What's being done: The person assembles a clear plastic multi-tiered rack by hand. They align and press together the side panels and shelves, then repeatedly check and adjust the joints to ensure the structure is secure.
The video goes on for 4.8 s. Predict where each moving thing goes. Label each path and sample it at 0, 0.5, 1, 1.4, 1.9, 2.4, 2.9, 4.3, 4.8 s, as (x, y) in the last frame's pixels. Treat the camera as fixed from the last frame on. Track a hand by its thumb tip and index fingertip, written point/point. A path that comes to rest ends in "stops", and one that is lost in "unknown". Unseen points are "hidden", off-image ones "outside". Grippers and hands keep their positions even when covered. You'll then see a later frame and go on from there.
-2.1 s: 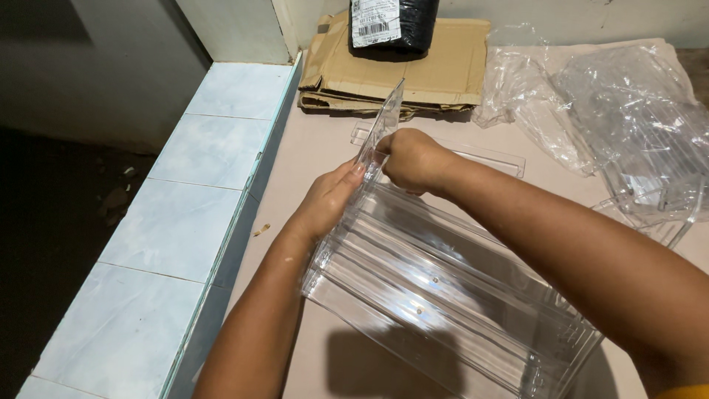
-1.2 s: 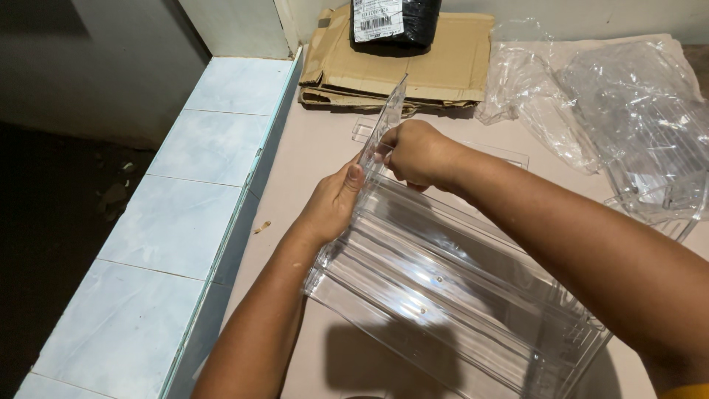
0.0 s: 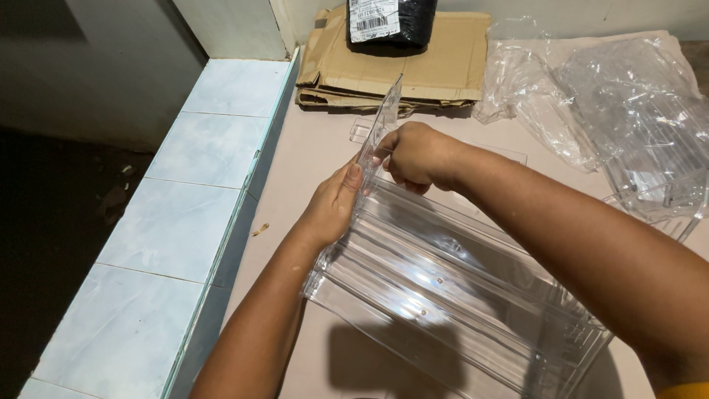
left hand: (355, 164)/(373, 155) (359, 169)/(373, 162) (363, 179)/(363, 157) (369, 179)/(373, 160) (378, 182)/(374, 168) (383, 184)/(375, 166) (385, 185)/(375, 174) (380, 183)/(379, 167) (369, 173)/(378, 170)
right hand: (383, 163)/(375, 166) (389, 171)/(375, 169) (397, 177)/(378, 174) (390, 172)/(378, 168) (386, 164)/(381, 164) (388, 169)/(379, 167) (379, 166)/(381, 166) (385, 173)/(381, 166) (385, 169)/(383, 172)

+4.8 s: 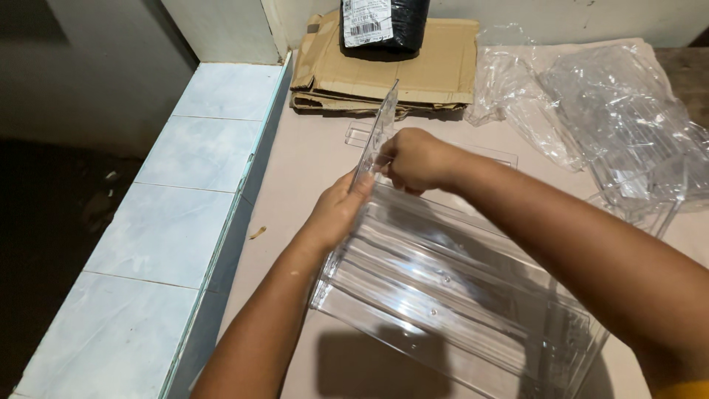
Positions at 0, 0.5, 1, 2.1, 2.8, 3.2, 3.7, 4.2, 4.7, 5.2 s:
clear plastic tiered rack: (456, 277) (468, 283) (462, 278) (476, 276) (473, 259) (479, 266) (470, 263) (462, 248) (469, 266) (462, 266)
clear plastic shelf strip: (434, 150) (434, 150) (434, 150) (434, 150) (434, 150) (434, 150) (434, 150) (433, 146) (536, 97) (522, 159)
left hand: (368, 175)/(376, 172) (347, 169)/(362, 162) (357, 165)/(368, 152) (570, 299)/(592, 244) (559, 315)/(581, 242) (471, 230)/(493, 177) (380, 155)/(375, 122) (359, 129)/(382, 140) (370, 139)/(369, 158) (368, 139)/(367, 156)
right hand: (382, 171)/(381, 173) (414, 142)/(425, 136) (477, 149)/(474, 144) (662, 268)/(645, 249) (655, 235)/(641, 219) (614, 195)/(630, 161) (435, 141)/(431, 127) (416, 135)/(420, 133) (482, 87)/(459, 82) (442, 128)/(456, 132)

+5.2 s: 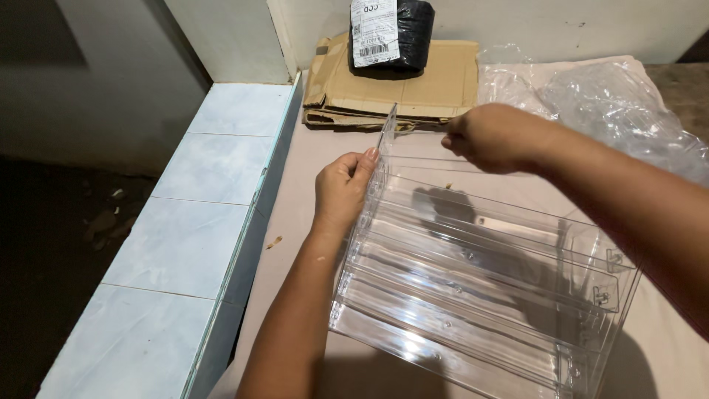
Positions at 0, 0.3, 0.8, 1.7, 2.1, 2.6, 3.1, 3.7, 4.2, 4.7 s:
clear plastic tiered rack: (468, 272) (469, 271) (466, 267) (473, 257) (472, 256) (474, 257) (475, 257) (472, 263) (470, 267) (467, 273)
clear plastic shelf strip: (521, 168) (514, 167) (508, 171) (510, 172) (509, 174) (506, 175) (508, 176) (507, 179) (496, 178) (489, 184)
left hand: (375, 152)/(374, 168) (371, 152)/(372, 166) (361, 150)/(370, 160) (359, 156)/(376, 149) (358, 156)/(375, 147) (368, 148)/(382, 166) (375, 141)/(380, 162) (375, 162)/(379, 175) (378, 159)/(382, 169) (369, 158)/(357, 139)
right hand: (444, 141)/(457, 145) (441, 147)/(457, 154) (438, 149)/(452, 157) (424, 151)/(417, 145) (423, 155)/(412, 150) (417, 155)/(409, 156) (418, 157)/(411, 155) (412, 160)/(409, 159) (407, 151)/(405, 137) (676, 139)/(674, 121)

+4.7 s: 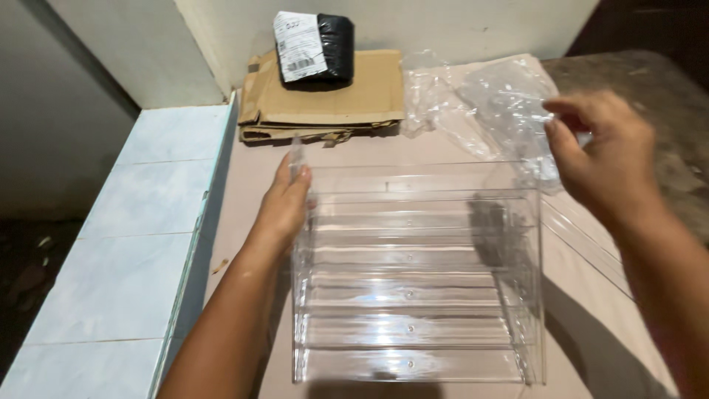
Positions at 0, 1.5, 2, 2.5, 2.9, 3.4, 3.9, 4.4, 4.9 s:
clear plastic tiered rack: (414, 266) (411, 261) (409, 256) (410, 255) (410, 255) (409, 256) (406, 253) (395, 246) (402, 246)
clear plastic shelf strip: (419, 181) (387, 183) (386, 185) (386, 183) (387, 183) (386, 183) (378, 184) (366, 181) (373, 181)
left hand: (305, 171)/(293, 155) (502, 164)/(495, 173) (502, 173)/(486, 177) (502, 165)/(492, 172) (502, 175)/(484, 174) (504, 166)/(493, 174) (489, 159)/(476, 157) (491, 145)/(475, 151) (501, 144)/(493, 145)
right hand: (551, 122)/(548, 107) (514, 193)/(506, 165) (513, 192)/(503, 168) (513, 193)/(503, 171) (515, 193)/(502, 170) (515, 193)/(507, 171) (504, 176)/(494, 155) (512, 166)/(518, 142) (522, 172)/(530, 149)

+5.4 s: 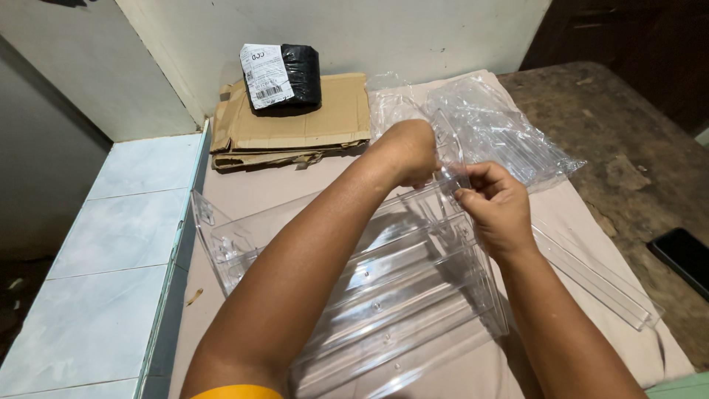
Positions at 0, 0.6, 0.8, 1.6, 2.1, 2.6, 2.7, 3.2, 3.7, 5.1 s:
left hand: (427, 177)/(420, 174) (436, 183)/(426, 189) stops
right hand: (458, 192)/(460, 174) (452, 205)/(451, 189) (451, 204)/(450, 189) (447, 181)/(434, 182) (444, 177)/(438, 181) (444, 175)/(440, 179) (446, 176)/(441, 179) (446, 176)/(437, 178) (446, 176)/(433, 178) (439, 175)/(435, 180)

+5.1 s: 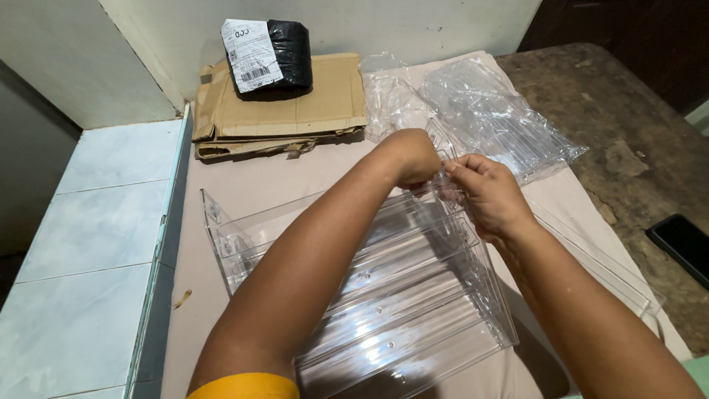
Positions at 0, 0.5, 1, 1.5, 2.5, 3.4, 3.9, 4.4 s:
clear plastic tiered rack: (366, 275) (366, 274) (367, 275) (368, 273) (367, 271) (371, 287) (369, 250) (365, 255)
clear plastic shelf strip: (329, 205) (330, 204) (334, 206) (334, 204) (335, 202) (338, 203) (345, 174) (344, 176)
left hand: (436, 167)/(431, 181) (431, 166)/(429, 178) (436, 162)/(434, 177) (435, 166)/(434, 180) (437, 170)/(434, 184) (442, 187)/(412, 167) (427, 169)/(423, 134) (435, 224)/(419, 174)
right hand: (449, 164)/(445, 169) (448, 164)/(442, 168) (440, 161)/(436, 159) (441, 160)/(434, 163) (437, 163)/(435, 158) (476, 170)/(459, 164) (463, 175)/(453, 157) (461, 200)/(455, 170)

